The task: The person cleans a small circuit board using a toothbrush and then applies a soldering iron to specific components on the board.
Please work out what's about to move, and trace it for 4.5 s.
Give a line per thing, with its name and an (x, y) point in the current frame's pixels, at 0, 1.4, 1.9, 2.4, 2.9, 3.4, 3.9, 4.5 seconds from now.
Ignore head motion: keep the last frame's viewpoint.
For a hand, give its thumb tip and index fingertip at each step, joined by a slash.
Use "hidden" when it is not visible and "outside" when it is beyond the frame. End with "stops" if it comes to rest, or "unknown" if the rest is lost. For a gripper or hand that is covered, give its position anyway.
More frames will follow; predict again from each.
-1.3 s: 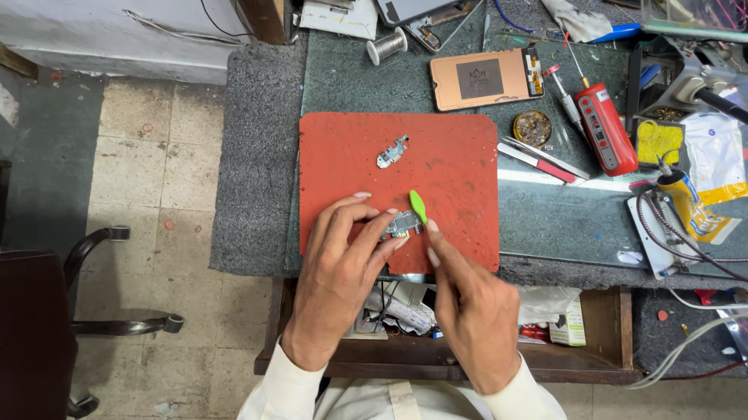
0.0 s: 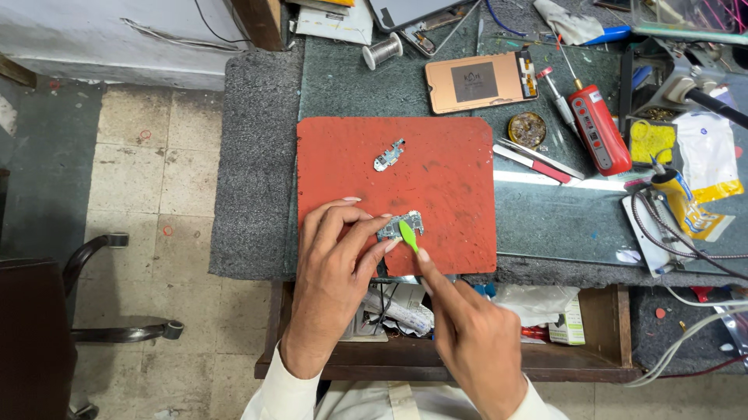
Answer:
green and purple toothbrush: (414, 244) (405, 230) (404, 234) (408, 246) (481, 167) (477, 160) stops
dark circuit board: (400, 226) (399, 229) (397, 230) (398, 227) (400, 227) (401, 226) (408, 243) (416, 216)
black corded soldering iron: (715, 105) (715, 105) (715, 105) (715, 105) (715, 105) (715, 105) (730, 123) (726, 195)
left hand: (390, 246)/(389, 219) (389, 247)/(386, 220) (387, 247)/(384, 220) (388, 246)/(387, 220) (389, 246)/(386, 219) (391, 245)/(387, 219) (404, 235)/(403, 220) (416, 197)/(417, 186)
right hand: (437, 297)/(422, 250) (428, 281)/(416, 239) (428, 285)/(413, 242) (431, 300)/(417, 253) (510, 206)/(500, 173) (602, 156)/(596, 148) outside (713, 144)/(681, 159)

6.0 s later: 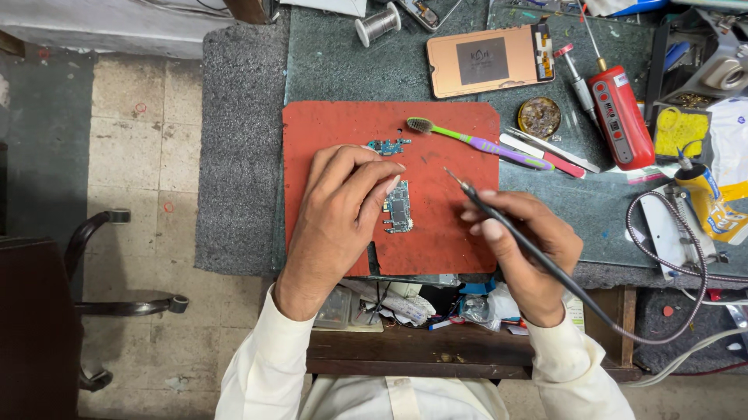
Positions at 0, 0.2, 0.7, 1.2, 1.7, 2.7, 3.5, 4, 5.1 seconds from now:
black corded soldering iron: (526, 243) (526, 269) (506, 279) (517, 288) (509, 286) (468, 272) stops
left hand: (393, 182)/(397, 169) (398, 189)/(399, 171) (404, 207)/(402, 175) (400, 225)/(399, 185) (391, 191)/(376, 182) (384, 207)/(382, 189) stops
right hand: (492, 221)/(489, 198) (472, 233)/(483, 221) (446, 244)/(453, 223) (454, 243)/(464, 237) (455, 234)/(470, 225) (416, 226)/(432, 221) (411, 225)/(426, 219) stops

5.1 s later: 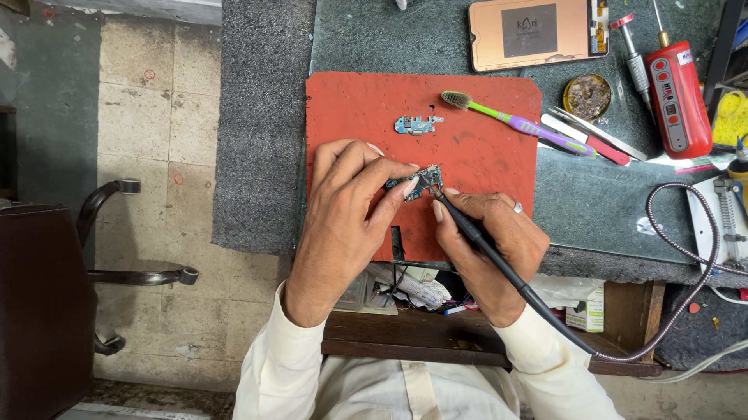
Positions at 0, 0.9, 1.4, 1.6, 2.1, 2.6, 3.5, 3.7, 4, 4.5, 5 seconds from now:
dark circuit board: (416, 182) (415, 182) (418, 192) (415, 193) (423, 207) (429, 176) stops
black corded soldering iron: (498, 259) (498, 259) (512, 259) (519, 256) (535, 267) (523, 278) (501, 268) (498, 267) (498, 264) (501, 263) (514, 266)
left hand: (410, 188)/(409, 170) (410, 188)/(409, 170) (418, 210)/(417, 177) (419, 212)/(412, 179) (424, 212)/(416, 199) (431, 153)/(458, 129) (445, 164)/(443, 142) stops
right hand: (439, 205)/(455, 202) (439, 205)/(457, 203) (472, 204)/(482, 194) (493, 206)/(497, 193) (511, 215)/(526, 210) (490, 226)/(501, 219) (462, 220)/(477, 216) (459, 219)/(474, 216) (459, 218)/(475, 215) stops

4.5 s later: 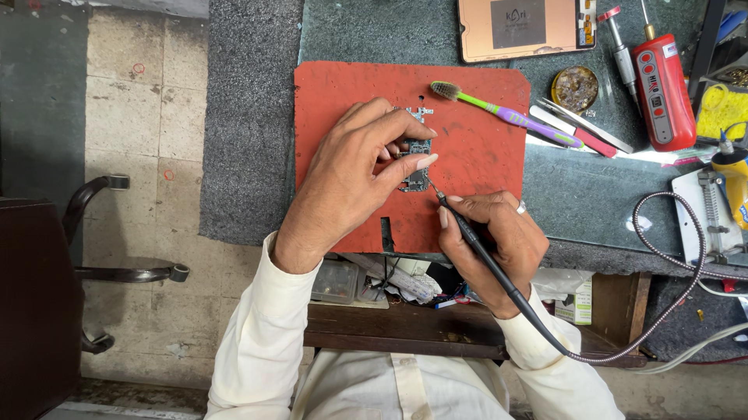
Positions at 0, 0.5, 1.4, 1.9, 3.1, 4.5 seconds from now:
dark circuit board: (415, 165) (415, 166) (413, 167) (414, 167) (414, 156) (430, 159)
black corded soldering iron: (485, 257) (498, 259) (498, 257) (498, 257) (508, 259) (510, 244)
left hand: (430, 161)/(424, 139) (430, 162)/(425, 140) (428, 162)/(425, 139) (428, 163)/(426, 139) (424, 142)/(409, 123) (421, 156)/(416, 150)
right hand: (444, 211)/(459, 205) (448, 211)/(462, 204) (449, 211)/(460, 203) (447, 209)/(460, 201) (468, 212)/(479, 200) (458, 192)/(473, 183)

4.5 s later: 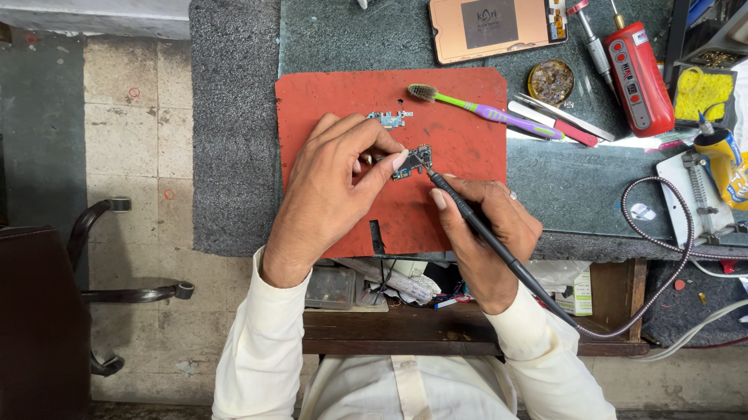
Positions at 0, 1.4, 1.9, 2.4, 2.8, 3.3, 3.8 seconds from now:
black corded soldering iron: (492, 240) (492, 242) (493, 243) (481, 249) stops

